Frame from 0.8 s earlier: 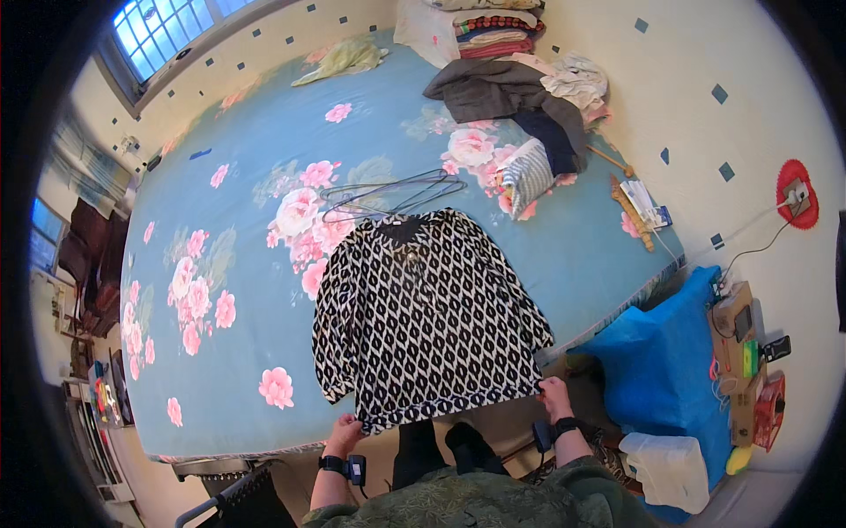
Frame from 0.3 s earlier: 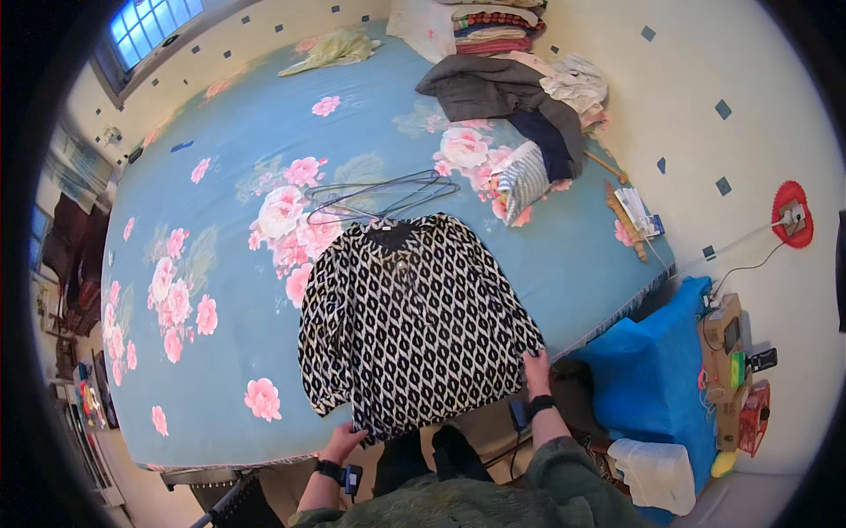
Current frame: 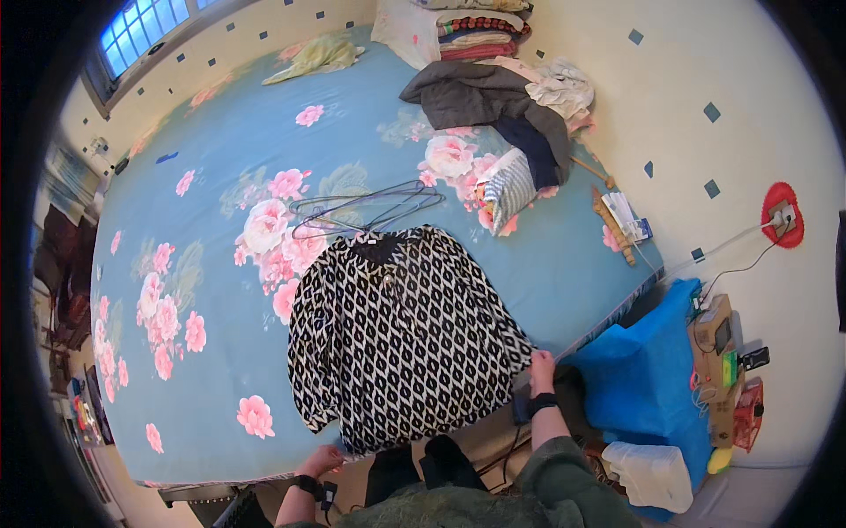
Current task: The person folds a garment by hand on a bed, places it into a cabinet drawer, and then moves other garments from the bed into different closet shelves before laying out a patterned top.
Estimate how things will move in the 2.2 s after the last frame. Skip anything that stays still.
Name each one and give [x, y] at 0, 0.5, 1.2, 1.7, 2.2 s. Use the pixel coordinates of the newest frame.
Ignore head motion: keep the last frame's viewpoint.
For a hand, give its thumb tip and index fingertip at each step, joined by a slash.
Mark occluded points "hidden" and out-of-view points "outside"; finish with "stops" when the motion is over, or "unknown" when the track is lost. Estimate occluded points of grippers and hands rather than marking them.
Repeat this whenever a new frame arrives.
black and white patterned top: [403, 338] [392, 334] [398, 326] [393, 319] [392, 317]
left hand: [345, 452]/[340, 456] [383, 373]/[384, 376] [379, 340]/[369, 335] [333, 304]/[327, 300] [367, 263]/[366, 253]
right hand: [535, 347]/[534, 349] [585, 240]/[582, 242] [454, 297]/[455, 296] [433, 246]/[431, 239] [419, 237]/[418, 238]

